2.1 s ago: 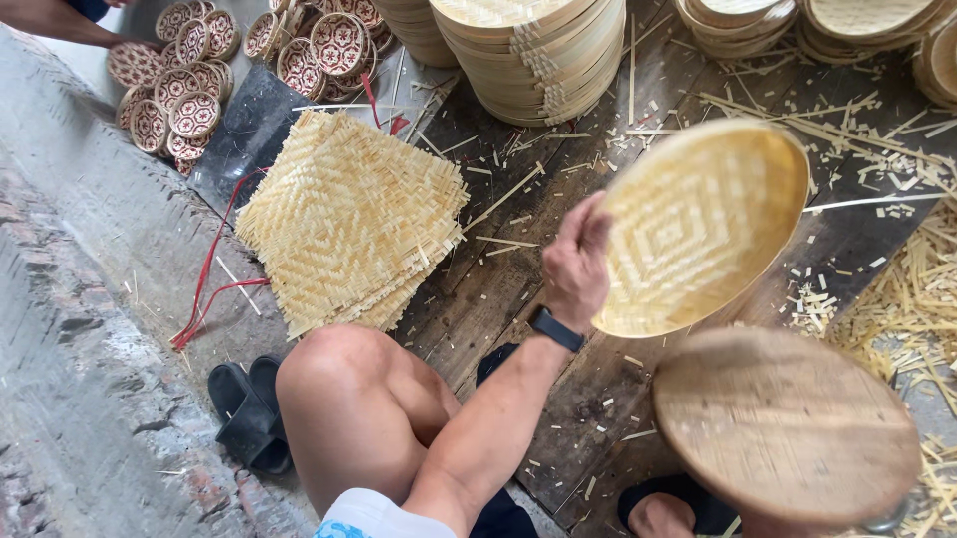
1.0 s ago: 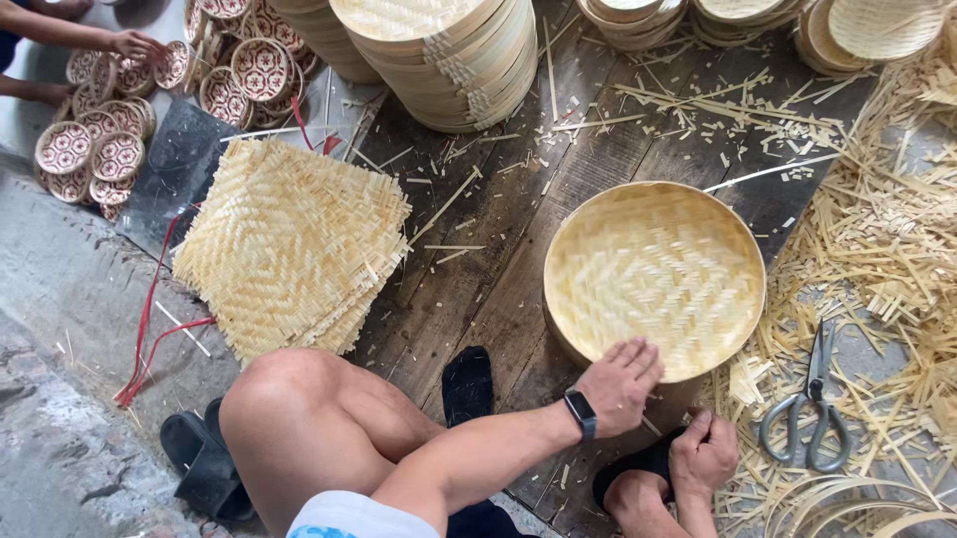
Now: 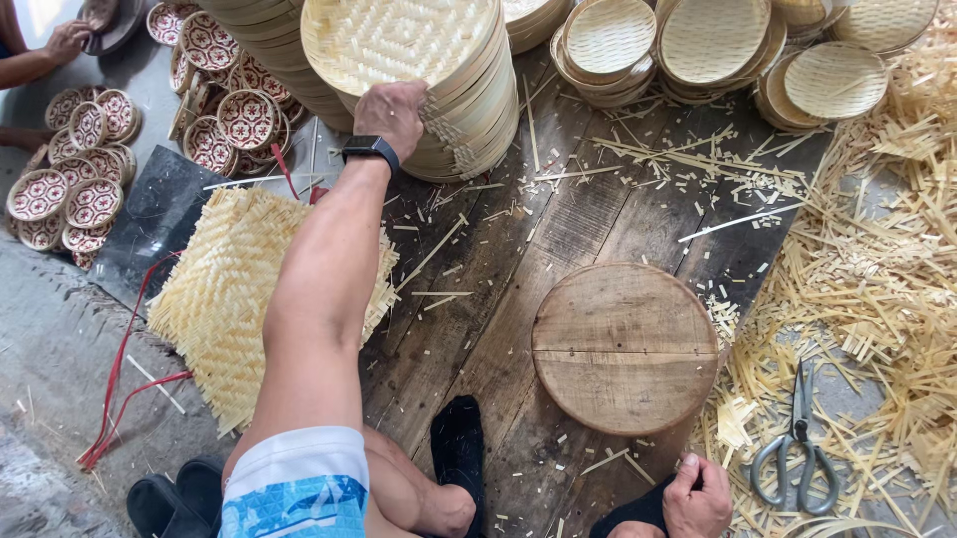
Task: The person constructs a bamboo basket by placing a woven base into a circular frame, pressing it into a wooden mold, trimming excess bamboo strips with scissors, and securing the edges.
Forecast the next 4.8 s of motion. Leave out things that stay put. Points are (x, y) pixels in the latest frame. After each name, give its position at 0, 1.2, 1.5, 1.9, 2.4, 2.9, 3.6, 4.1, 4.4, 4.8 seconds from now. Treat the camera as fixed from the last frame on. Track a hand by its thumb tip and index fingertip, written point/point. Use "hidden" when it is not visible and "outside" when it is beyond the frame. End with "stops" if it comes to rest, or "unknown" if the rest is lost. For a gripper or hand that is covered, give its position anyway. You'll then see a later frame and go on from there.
round woven bamboo tray: (401, 30) (391, 63) stops
square woven bamboo mat: (257, 299) (257, 299) (261, 334) (267, 347) (193, 362) (261, 347) (267, 331) (234, 322) (250, 314) (186, 325)
left hand: (406, 101)/(421, 93) (394, 323)/(339, 265) (378, 348)/(330, 304) (356, 358)/(343, 346) (265, 311)/(264, 309) (351, 364)/(330, 338) (373, 372)/(336, 333) (365, 383)/(323, 325) (356, 368)/(334, 334) (205, 295)/(213, 296)
right hand: (691, 457)/(687, 459) (702, 466)/(700, 465) (700, 481)/(707, 471) outside outside outside outside outside/(616, 535) outside (609, 531)/(597, 528)

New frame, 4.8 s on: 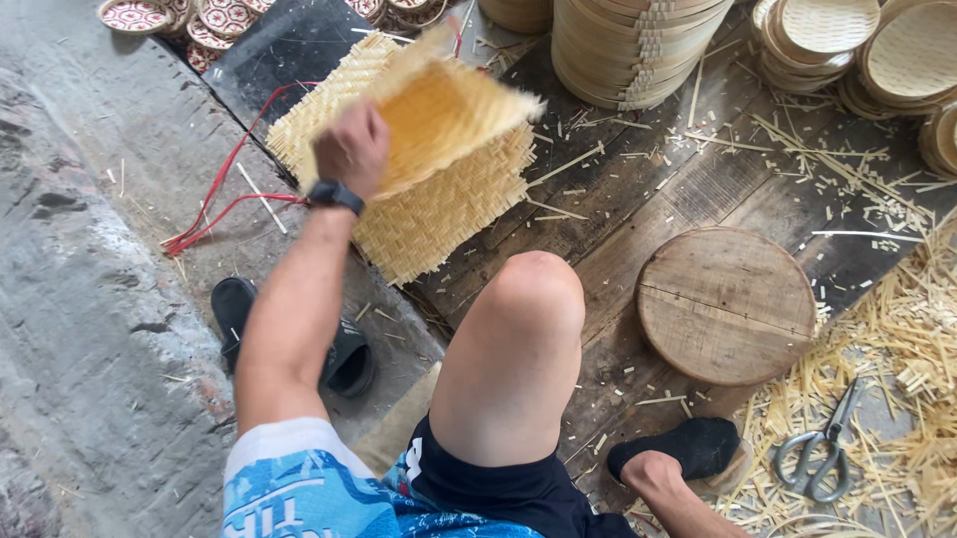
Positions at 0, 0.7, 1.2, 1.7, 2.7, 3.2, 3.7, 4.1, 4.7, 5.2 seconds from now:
square woven bamboo mat: (426, 120) (777, 222) (672, 313) (683, 313) (685, 305) (672, 307) (690, 314) stops
thin bamboo hoop: hidden hidden hidden hidden hidden outside outside outside (873, 462) outside
left hand: (375, 116)/(379, 121) (652, 302)/(684, 283) (598, 268)/(573, 238) (606, 278)/(592, 267) (601, 275)/(597, 265) (600, 272)/(590, 261) (714, 265)/(702, 226) (877, 236)/(885, 255) (878, 333)/(862, 337) (876, 302)/(788, 350)
right hand: (637, 429)/(620, 429) (771, 478)/(742, 468) (713, 376)/(711, 378) (691, 350)/(734, 340) (650, 342)/(679, 313) (811, 534)/outside outside outside/(947, 498) (928, 374)/outside (831, 372)/(856, 386)

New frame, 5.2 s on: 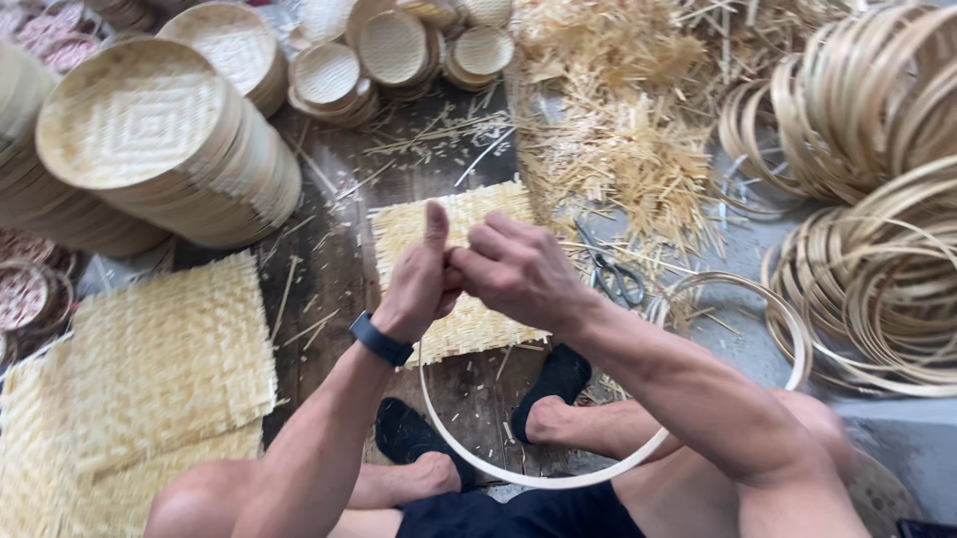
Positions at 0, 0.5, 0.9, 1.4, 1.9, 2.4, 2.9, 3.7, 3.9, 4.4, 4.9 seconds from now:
thin bamboo hoop: (546, 374) (501, 201) (473, 211) (491, 277) (481, 283) (473, 251) (440, 253) (437, 245) (438, 244) (440, 251) (440, 254)
left hand: (429, 208)/(437, 275) (353, 208)/(377, 235) (343, 208)/(357, 239) (385, 204)/(398, 233) (379, 214)/(381, 247) (347, 240)/(363, 264) (365, 269)/(359, 265) (370, 275)/(360, 266) (372, 277)/(364, 271) (375, 283)/(369, 278) (378, 281)/(366, 271)
right hand: (455, 270)/(470, 265) (619, 158)/(605, 132) (608, 175)/(574, 174) (586, 190)/(609, 233) (585, 200)/(581, 235) (582, 185)/(580, 222) (519, 248)/(520, 235) (510, 254)/(513, 244) (510, 251)/(514, 242) (514, 256)/(518, 248) (503, 268)/(509, 254)

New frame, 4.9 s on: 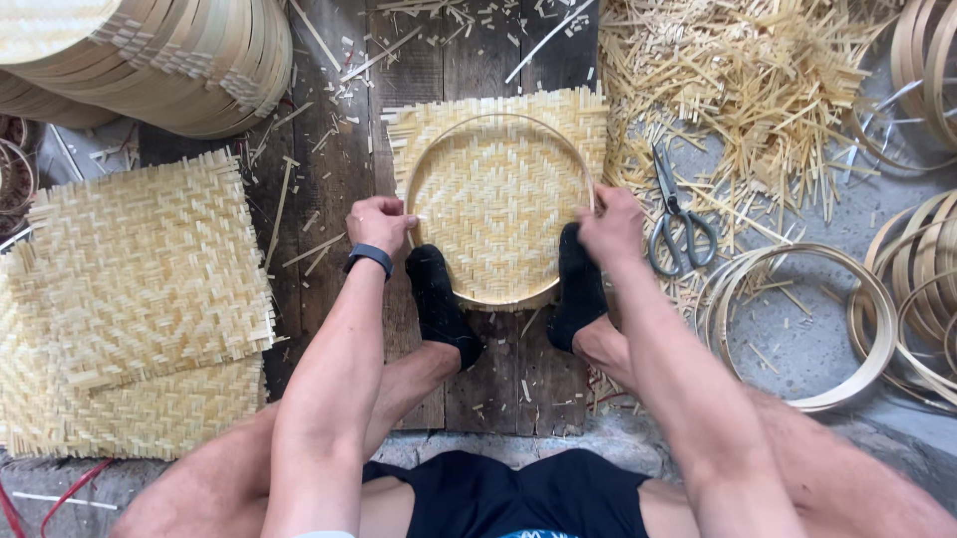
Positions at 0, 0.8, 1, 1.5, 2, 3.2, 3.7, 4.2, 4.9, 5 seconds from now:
square woven bamboo mat: (498, 202) (512, 200) (511, 198) (513, 203) (510, 212) (494, 199) (494, 199) (503, 224) (568, 299) (572, 301)
thin bamboo hoop: (499, 209) (515, 182) (515, 183) (520, 173) (516, 194) (495, 201) (495, 201) (503, 225) (521, 235) (524, 235)
left hand: (415, 213)/(400, 196) (503, 114)/(502, 106) (504, 113)/(506, 104) (512, 118)/(499, 133) (510, 122)/(493, 143) (424, 155)/(424, 181) (365, 179)/(363, 196) (393, 206)/(409, 216) (438, 199)/(422, 200) (490, 206)/(438, 192)
right hand: (573, 215)/(583, 195) (465, 298)/(465, 252) (466, 286)/(468, 244) (531, 123)/(529, 121) (565, 131)/(560, 162) (549, 130)/(555, 112) (685, 238)/(694, 231) (597, 202)/(571, 214) (624, 234)/(622, 229) (643, 247)/(660, 242)

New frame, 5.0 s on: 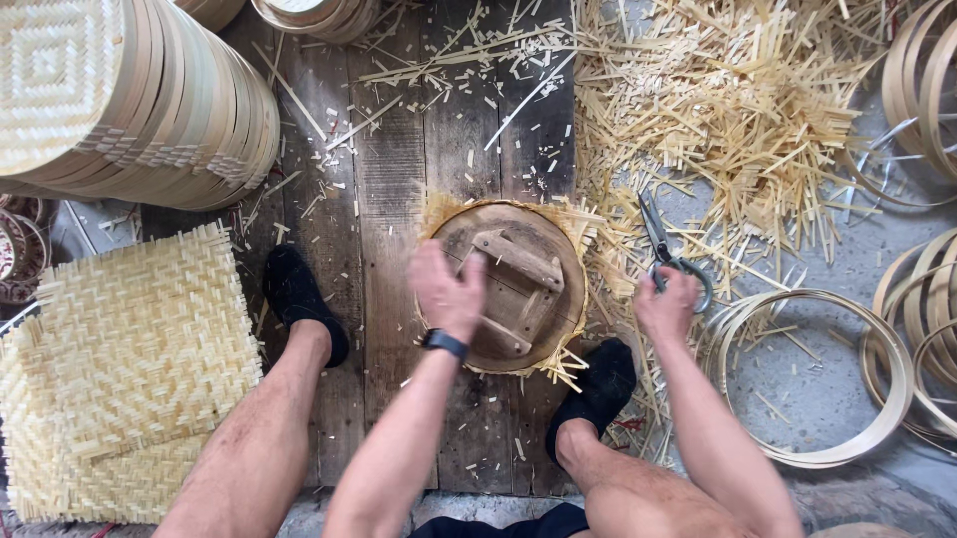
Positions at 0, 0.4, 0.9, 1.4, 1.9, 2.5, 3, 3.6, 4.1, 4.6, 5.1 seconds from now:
square woven bamboo mat: (553, 351) (502, 188) (535, 193) (557, 206) (546, 364) (487, 205) (500, 198) (430, 223) (473, 196) (506, 195) (539, 208)
gray metal scissors: (664, 257) (664, 276) (596, 262) (588, 256) (592, 252) (583, 252) (582, 249) (596, 259) (607, 262) (601, 259) (596, 257)
left hand: (474, 253)/(426, 239) (547, 277)/(489, 232) (543, 292)/(512, 236) (539, 313)/(526, 249) (525, 329)/(539, 267) (547, 292)/(493, 255) (537, 313)/(500, 258) (517, 341)/(512, 271) (513, 327)/(499, 268) (542, 300)/(496, 236) (528, 323)/(513, 246)
right hand: (641, 282)/(659, 275) (652, 315)/(673, 302) (597, 284)/(627, 267) (593, 276)/(623, 275) (596, 272)/(623, 271) (600, 270)/(616, 268) (598, 265)/(614, 263) (611, 268)/(626, 268) (612, 276)/(631, 275) (615, 270)/(629, 271) (606, 270)/(624, 267)

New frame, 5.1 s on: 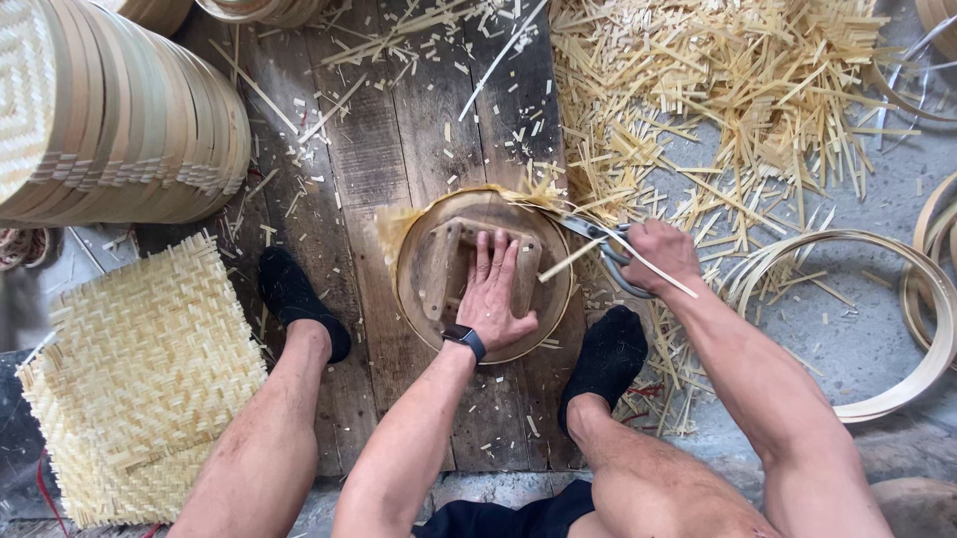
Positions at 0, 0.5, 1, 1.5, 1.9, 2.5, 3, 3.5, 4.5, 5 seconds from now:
round wooden mold: (483, 275) (485, 271) (485, 276) (489, 274) (489, 272) (494, 279) (497, 287) stops
square woven bamboo mat: (523, 194) (428, 192) (467, 179) (504, 177) (527, 187) hidden hidden hidden hidden hidden
thin bamboo hoop: (483, 275) (485, 271) (485, 276) (489, 274) (489, 272) (494, 279) (497, 287) stops
gray metal scissors: (601, 236) (615, 238) (603, 239) (604, 234) (596, 238) (626, 231) (590, 228) (707, 197) (705, 210) (705, 210)
left hand: (532, 313)/(507, 235) (519, 326)/(528, 258) (529, 321)/(513, 261) (547, 311)/(504, 251) (540, 327)/(515, 256) (515, 351)/(523, 280) (491, 362)/(523, 299) (523, 256)/(518, 259) (438, 236)/(431, 241) (422, 291)/(413, 297)
right hand: (615, 249)/(636, 243) (618, 245)/(641, 243) (616, 253)/(635, 249) (632, 247)/(644, 235) (606, 236)/(627, 230) (631, 245)/(655, 237) (625, 236)/(635, 239) (676, 253)/(706, 231) (573, 297)/(585, 296) (573, 298)/(584, 295)

